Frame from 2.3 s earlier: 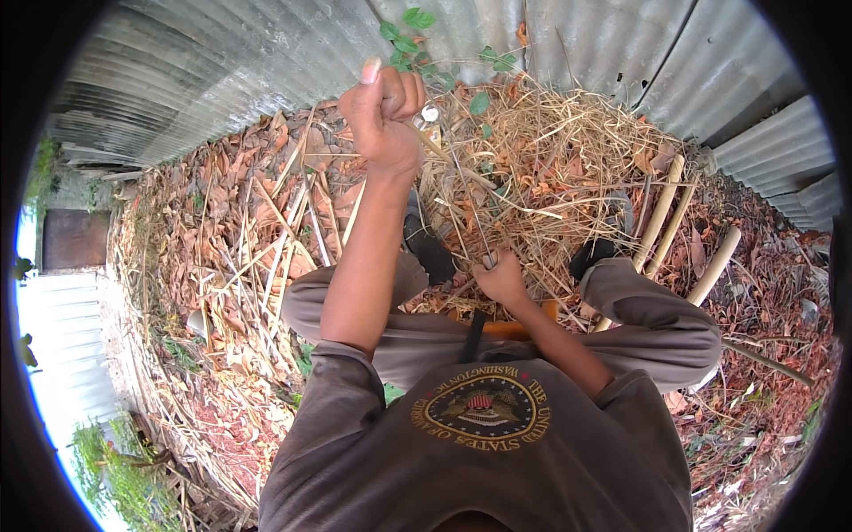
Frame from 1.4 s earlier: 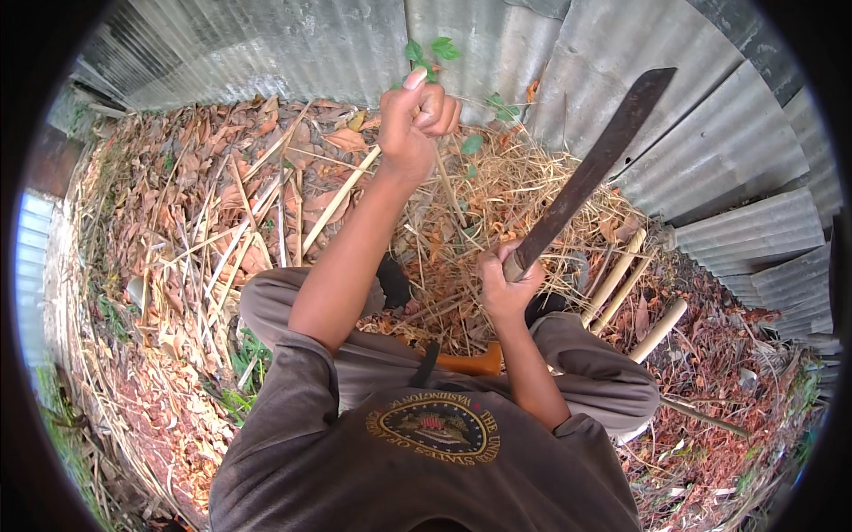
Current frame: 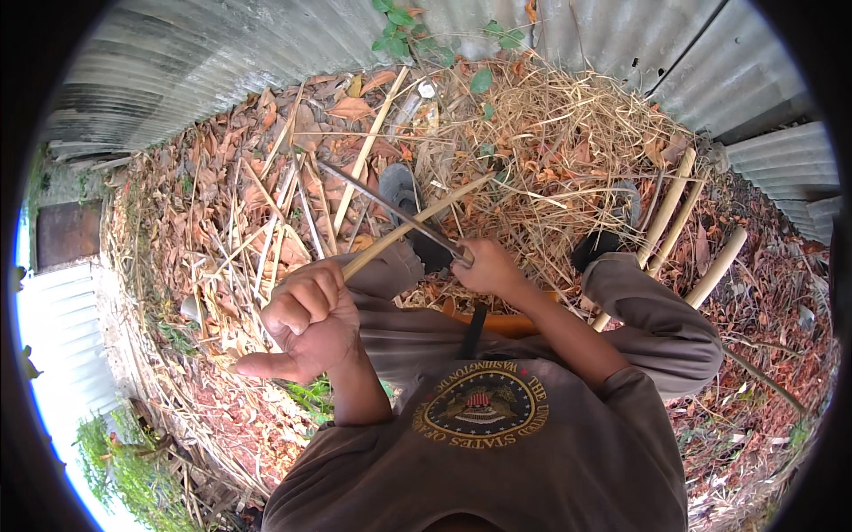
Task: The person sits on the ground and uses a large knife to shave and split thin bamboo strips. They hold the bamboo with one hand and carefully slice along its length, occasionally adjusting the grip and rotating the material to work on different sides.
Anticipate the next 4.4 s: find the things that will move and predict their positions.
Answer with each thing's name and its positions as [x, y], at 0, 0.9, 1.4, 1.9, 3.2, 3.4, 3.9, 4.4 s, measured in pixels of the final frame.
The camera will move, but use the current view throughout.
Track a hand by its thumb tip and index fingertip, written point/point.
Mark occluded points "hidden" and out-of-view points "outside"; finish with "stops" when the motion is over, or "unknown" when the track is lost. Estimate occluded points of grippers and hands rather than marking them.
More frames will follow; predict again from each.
large dark machete knife: [397, 213] [404, 197] [482, 209] [501, 190] [477, 220] [499, 214] [519, 209] [507, 198]
long thin bamboo strip: [413, 222] [405, 225] [426, 238] [419, 208] [445, 193] [448, 218] [414, 221] [415, 169]
left hand: [233, 373]/[298, 331] [219, 319]/[285, 294] [245, 365]/[313, 321] [235, 377]/[296, 325] [366, 327]/[327, 294] [367, 334]/[326, 297] [313, 271]/[305, 250] [253, 126]/[304, 154]
right hand: [470, 264]/[471, 256] [464, 263]/[467, 255] [485, 244]/[491, 238] [496, 225]/[502, 220] [518, 285]/[517, 274] [514, 274]/[515, 267] [533, 255]/[537, 251] [512, 245]/[515, 253]

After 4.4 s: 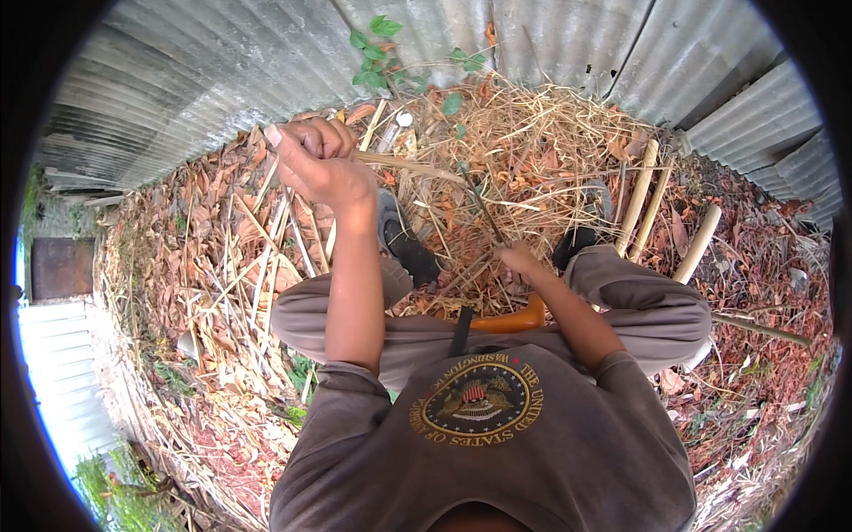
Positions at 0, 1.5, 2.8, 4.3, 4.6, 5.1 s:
large dark machete knife: [485, 209] [435, 194] [478, 232] [463, 231] [419, 210] [438, 220]
long thin bamboo strip: [397, 162] [353, 174] [365, 178] [373, 183] [367, 170] [346, 164]
left hand: [269, 128]/[308, 154] [223, 143]/[256, 180] [217, 148]/[244, 180] [248, 113]/[276, 147] [233, 121]/[271, 130] [217, 140]/[258, 130]
right hand: [494, 252]/[498, 259] [444, 261]/[449, 266] [469, 265]/[476, 265] [455, 263]/[460, 261] [417, 263]/[419, 249] [449, 266]/[450, 268]

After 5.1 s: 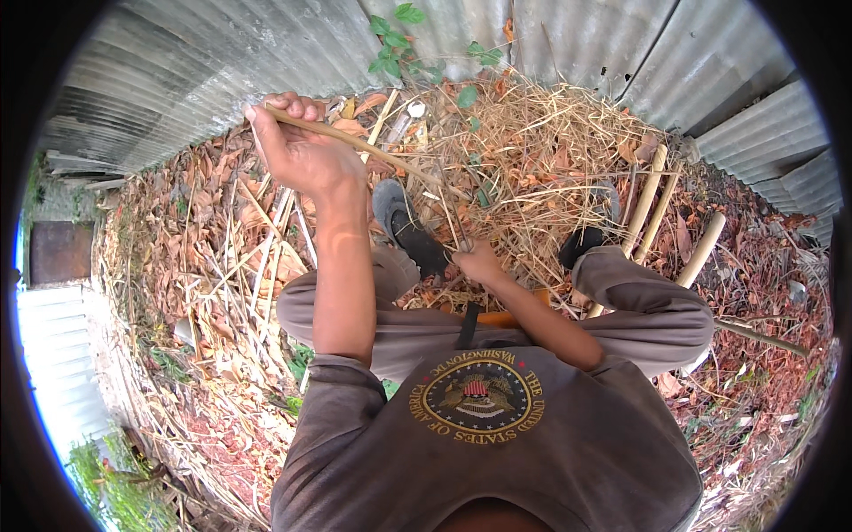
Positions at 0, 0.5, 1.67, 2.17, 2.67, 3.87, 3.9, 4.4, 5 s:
large dark machete knife: [449, 213] [390, 157] [476, 229] [479, 241] [485, 232] [577, 135] [611, 135] [549, 217] [542, 194]
long thin bamboo strip: [370, 149] [409, 162] [381, 171] [379, 172] [249, 231] [332, 216] [329, 218] [312, 143] [400, 192]
left hand: [234, 117]/[279, 109] [279, 77]/[322, 95] [230, 137]/[265, 164] [220, 144]/[252, 167] unknown
right hand: [458, 260]/[458, 261] [418, 264]/[428, 264] [471, 257]/[476, 255] [484, 270]/[492, 271] [500, 267]/[501, 266] [581, 254]/[592, 250] [595, 232]/[605, 232] [556, 258]/[564, 252] [564, 260]/[570, 252]

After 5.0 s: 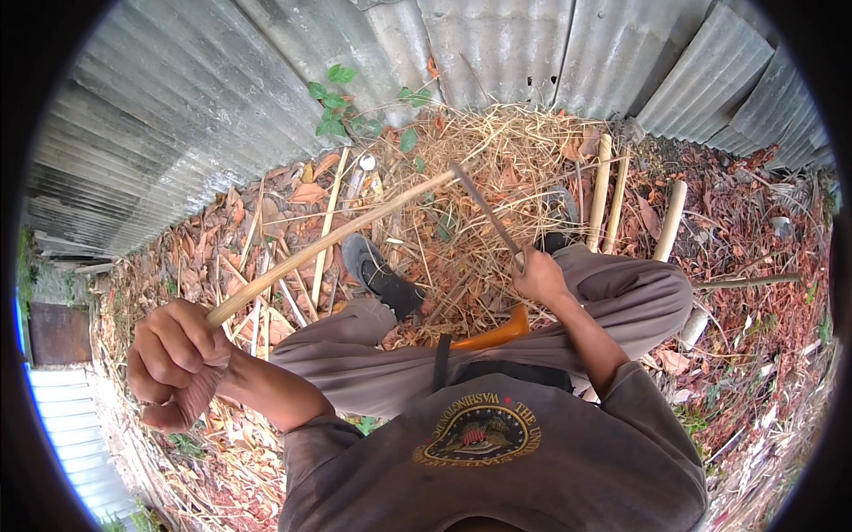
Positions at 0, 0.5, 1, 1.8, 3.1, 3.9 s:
large dark machete knife: [489, 214] [511, 251] [506, 258] [518, 251] [462, 212] [440, 186]
long thin bamboo strip: [330, 239] [393, 262] [388, 268] [404, 294] [440, 139] [418, 138]
left hand: [156, 422]/[175, 385] [189, 429]/[203, 395] [196, 452]/[206, 410] [344, 505]/[285, 448] [326, 61]/[332, 102] [298, 60]/[306, 76]
right hand: [524, 270]/[529, 262] [530, 299]/[540, 290] [527, 303]/[536, 293] [530, 292]/[538, 290] [461, 255]/[469, 261] [435, 238]/[441, 237]

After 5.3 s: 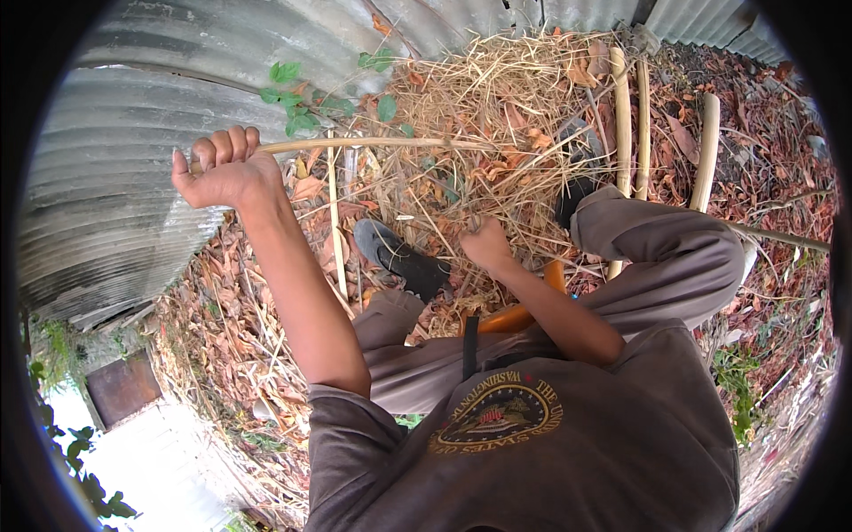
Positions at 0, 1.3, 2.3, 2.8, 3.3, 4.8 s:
large dark machete knife: [461, 177] [411, 193] [471, 186] [475, 179] [406, 207] [494, 169]
long thin bamboo strip: [362, 141] [382, 177] [372, 168] [370, 167] [364, 161] [391, 96]
left hand: [180, 156]/[211, 173] [231, 239]/[249, 253] [213, 222]/[232, 234] [212, 214]/[230, 228] [208, 192]/[224, 212] [242, 13]/[260, 37]
right hand: [453, 240]/[458, 237] [479, 252]/[482, 241] [490, 235]/[501, 230] [498, 230]/[512, 232] [486, 247]/[486, 232] [498, 209]/[503, 203]

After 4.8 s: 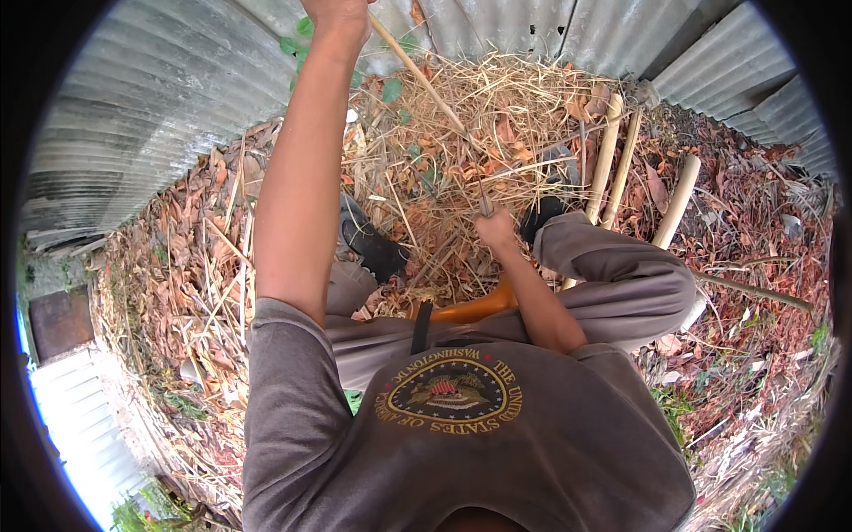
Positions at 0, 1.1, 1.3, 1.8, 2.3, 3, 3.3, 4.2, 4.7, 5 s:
large dark machete knife: [477, 170] [488, 160] [551, 114] [568, 104] [504, 96] [511, 202] [485, 193] [496, 198] [502, 180] [547, 142]
long thin bamboo strip: [417, 72] [434, 74] [432, 75] [429, 77] [405, 94] [194, 187] [195, 209] [248, 178] [207, 186] [201, 221]
left hand: outside outside outside outside outside/[312, 15] unknown
right hand: [472, 207]/[477, 204] [484, 196]/[488, 201] [488, 186]/[490, 194] [489, 180]/[489, 185] [483, 178]/[484, 184] [494, 169]/[503, 165] [495, 184]/[493, 180] [504, 234]/[513, 234] [495, 231]/[503, 243] [494, 222]/[498, 227]

